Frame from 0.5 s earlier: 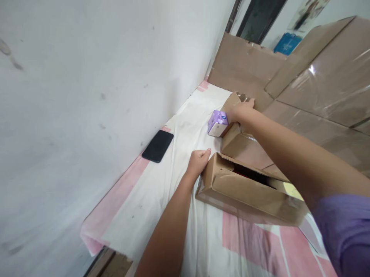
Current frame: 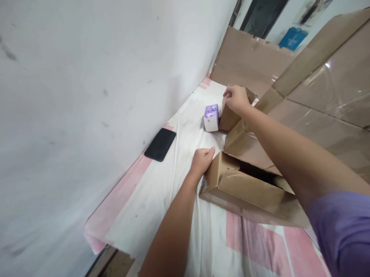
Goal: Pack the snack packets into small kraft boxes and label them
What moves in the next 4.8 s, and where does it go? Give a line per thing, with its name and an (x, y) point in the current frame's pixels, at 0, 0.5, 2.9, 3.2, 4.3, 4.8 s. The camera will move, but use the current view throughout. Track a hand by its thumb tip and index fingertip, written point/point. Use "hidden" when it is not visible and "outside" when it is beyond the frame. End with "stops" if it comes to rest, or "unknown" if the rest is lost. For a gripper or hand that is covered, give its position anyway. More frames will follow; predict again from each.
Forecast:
purple soft packet: (211, 118) (211, 118) (211, 118) (193, 116) (201, 119) (201, 119)
white tape dispenser: (329, 232) (329, 232) (329, 232) (329, 232) (329, 232) (335, 240)
left hand: (214, 147)/(204, 158) (215, 147)/(204, 158) (214, 147)/(205, 157) (214, 146)/(205, 157) (217, 150)/(213, 151) unknown
right hand: (229, 98)/(223, 98) (228, 108)/(224, 104) (208, 107)/(210, 99) (194, 127)/(184, 114) outside outside

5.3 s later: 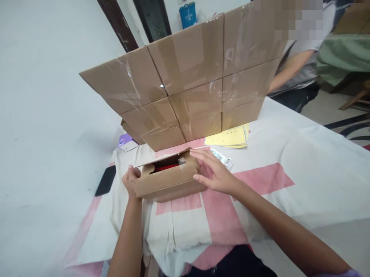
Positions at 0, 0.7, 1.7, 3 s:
kraft box with taped flaps: (169, 177) (176, 177) (177, 177) (180, 177)
right hand: (193, 176)/(188, 154) (192, 184)/(193, 174) (192, 184)/(193, 168) (184, 162)/(187, 168)

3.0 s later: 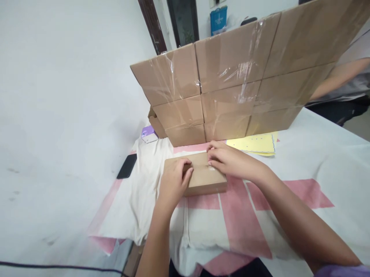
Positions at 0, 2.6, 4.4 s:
kraft box with taped flaps: (198, 175) (192, 174) (200, 185)
right hand: (211, 160)/(214, 166) (209, 169)/(211, 157) (231, 201)/(236, 187)

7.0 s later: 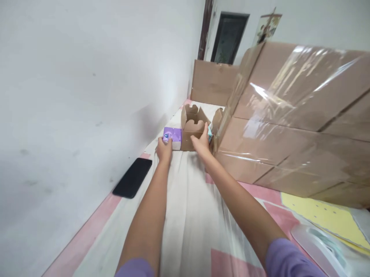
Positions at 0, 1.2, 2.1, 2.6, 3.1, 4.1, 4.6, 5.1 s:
right hand: (193, 137)/(205, 121) outside outside outside outside outside outside unknown

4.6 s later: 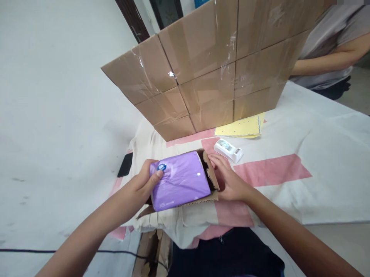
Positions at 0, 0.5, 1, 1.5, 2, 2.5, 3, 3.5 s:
kraft box with notched flaps: (191, 189) (180, 184) (181, 184) (184, 183) (185, 180) (183, 181) (185, 182) (188, 183)
purple soft packet: (180, 180) (192, 180) (190, 183) (185, 184) (181, 183) (166, 189) (166, 189) hidden
left hand: (161, 169)/(162, 172) (180, 174)/(178, 177) (180, 178)/(191, 174) (188, 184)/(205, 193) (175, 187)/(196, 183) (145, 216)/(152, 186) (155, 184)/(143, 165) (157, 186)/(164, 173)
right hand: (207, 198)/(206, 157) (208, 201)/(204, 158) (208, 197)/(205, 158) (207, 196)/(205, 158) (208, 197)/(206, 158) (212, 199)/(202, 172) (208, 193)/(210, 159) (208, 196)/(208, 157)

